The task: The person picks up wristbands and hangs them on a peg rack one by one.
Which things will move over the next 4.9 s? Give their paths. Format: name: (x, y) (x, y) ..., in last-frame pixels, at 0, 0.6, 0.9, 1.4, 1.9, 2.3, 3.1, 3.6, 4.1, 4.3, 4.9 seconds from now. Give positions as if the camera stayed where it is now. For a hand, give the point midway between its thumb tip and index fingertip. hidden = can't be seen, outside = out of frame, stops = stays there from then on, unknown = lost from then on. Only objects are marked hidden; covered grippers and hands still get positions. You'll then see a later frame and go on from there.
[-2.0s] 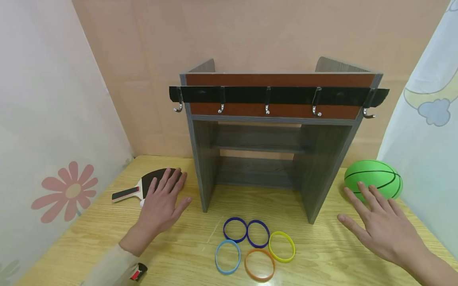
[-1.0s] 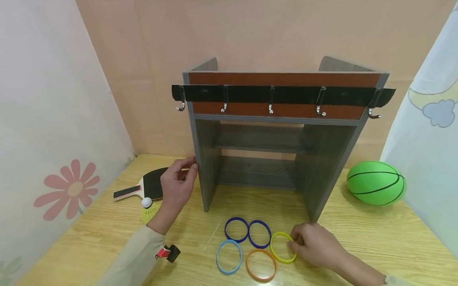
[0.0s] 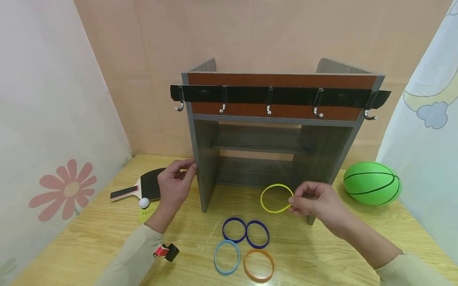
yellow wristband: (277, 199) (234, 162) (216, 145) (188, 126) (184, 118) (185, 121) stops
right hand: (297, 205) (256, 171) (237, 156) (210, 136) (202, 128) (201, 131) (225, 154) (254, 198) (269, 229) (273, 233) (273, 235)

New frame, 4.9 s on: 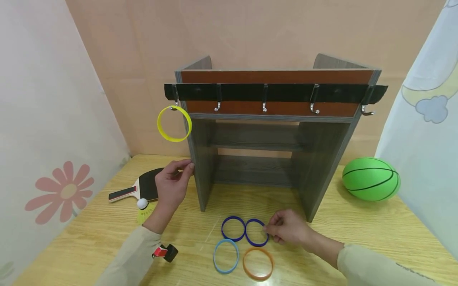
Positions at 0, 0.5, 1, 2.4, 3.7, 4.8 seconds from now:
dark blue wristband: (257, 233) (257, 232) (261, 232) (267, 177) (225, 122) (222, 123)
right hand: (271, 233) (270, 234) (276, 232) (288, 191) (247, 138) (240, 136)

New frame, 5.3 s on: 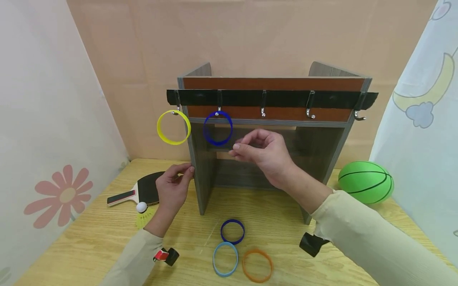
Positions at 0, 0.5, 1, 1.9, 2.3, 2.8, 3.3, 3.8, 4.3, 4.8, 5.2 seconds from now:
orange wristband: (258, 266) (258, 266) (258, 266) (258, 266) (258, 266) (258, 266) (259, 266) (258, 266) (261, 265) (262, 263) (265, 260)
right hand: (242, 146) (259, 176) (272, 205) (284, 248) (280, 257) (276, 258) (273, 260) (272, 261) (272, 260) (274, 258) (280, 255)

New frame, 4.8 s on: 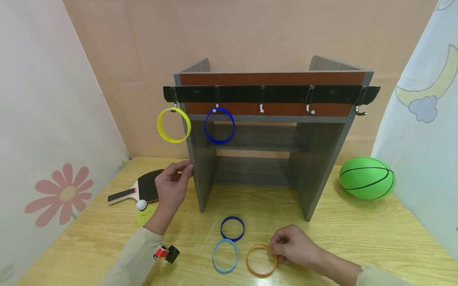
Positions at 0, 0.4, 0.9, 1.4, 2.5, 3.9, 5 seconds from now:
orange wristband: (262, 261) (265, 258) (271, 220) (274, 185) (271, 123) (259, 127) (259, 127)
right hand: (274, 255) (280, 252) (293, 230) (299, 198) (290, 144) (274, 154) (260, 226)

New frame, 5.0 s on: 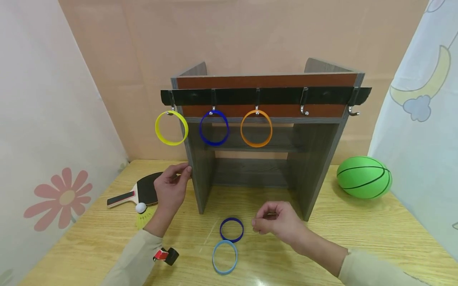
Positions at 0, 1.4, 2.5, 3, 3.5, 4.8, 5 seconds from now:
light blue wristband: (225, 257) (225, 257) (225, 257) (228, 260) (233, 266) (271, 233) (276, 216)
right hand: (258, 226) (241, 262) (239, 266) (243, 266) (248, 268) (294, 239) (299, 226)

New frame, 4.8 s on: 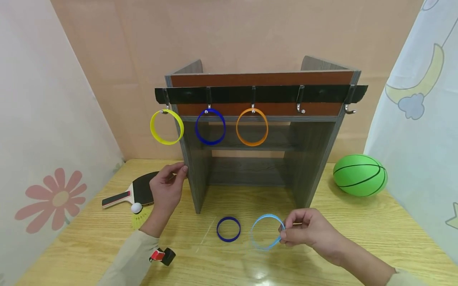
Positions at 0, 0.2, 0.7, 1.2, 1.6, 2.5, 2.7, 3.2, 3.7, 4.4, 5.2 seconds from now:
light blue wristband: (268, 232) (273, 215) (283, 169) (301, 131) (301, 123) (297, 127) stops
right hand: (291, 238) (295, 225) (305, 185) (318, 149) (316, 140) (305, 157) (292, 172) (264, 203) (254, 223) (241, 231) (244, 231)

